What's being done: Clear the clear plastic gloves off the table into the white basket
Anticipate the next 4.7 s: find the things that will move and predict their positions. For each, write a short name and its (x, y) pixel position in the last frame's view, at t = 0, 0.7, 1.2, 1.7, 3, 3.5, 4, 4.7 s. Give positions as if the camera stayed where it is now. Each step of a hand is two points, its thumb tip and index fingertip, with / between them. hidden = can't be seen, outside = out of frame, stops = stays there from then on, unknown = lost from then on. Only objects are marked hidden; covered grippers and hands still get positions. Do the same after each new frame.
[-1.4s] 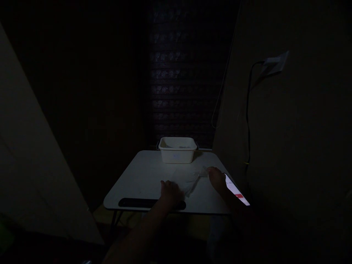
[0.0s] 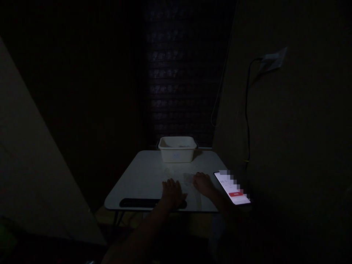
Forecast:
left hand: (187, 194)/(177, 182) (187, 192)/(183, 182) (188, 187)/(185, 187) unknown
right hand: (195, 181)/(195, 182) (195, 179)/(195, 181) (209, 178)/(206, 174) (200, 186)/(193, 183) (203, 177)/(196, 169) (203, 183)/(198, 184) (201, 181)/(196, 181) (192, 185)/(191, 175)

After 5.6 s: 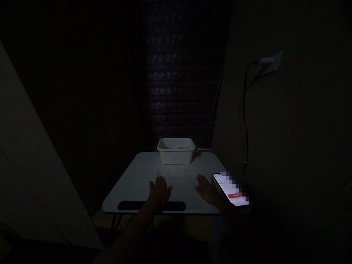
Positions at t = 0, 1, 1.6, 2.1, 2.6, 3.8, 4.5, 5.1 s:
left hand: (171, 187)/(165, 179) (178, 188)/(174, 180) (183, 189)/(179, 180) (186, 191)/(181, 181) (186, 192)/(181, 182) (200, 198)/(194, 186) (192, 199)/(187, 187) (196, 201)/(193, 190)
right hand: (196, 187)/(195, 179) (197, 185)/(198, 178) (189, 187)/(189, 178) (191, 187)/(192, 179) (198, 182)/(200, 176) (199, 181)/(198, 174) (188, 177)/(190, 173) (186, 178)/(187, 176)

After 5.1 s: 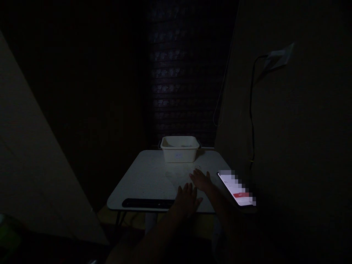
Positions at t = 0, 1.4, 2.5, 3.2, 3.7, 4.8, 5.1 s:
left hand: (201, 199)/(197, 188) (196, 203)/(193, 192) (188, 191)/(184, 182) (184, 175)/(180, 170) (182, 187)/(178, 178) (187, 192)/(182, 182) (188, 193)/(181, 181)
right hand: (190, 176)/(190, 174) (184, 179)/(181, 177) (192, 186)/(190, 178) (193, 188)/(192, 178) (190, 188)/(187, 178) (189, 190)/(186, 181) (192, 192)/(190, 181)

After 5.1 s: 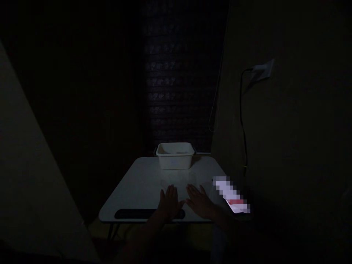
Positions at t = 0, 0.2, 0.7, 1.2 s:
left hand: (183, 202)/(176, 189) (182, 203)/(174, 189) (187, 196)/(184, 187) (180, 196)/(176, 186)
right hand: (187, 201)/(185, 189) (192, 200)/(190, 188) (188, 194)/(186, 186) (194, 196)/(193, 186)

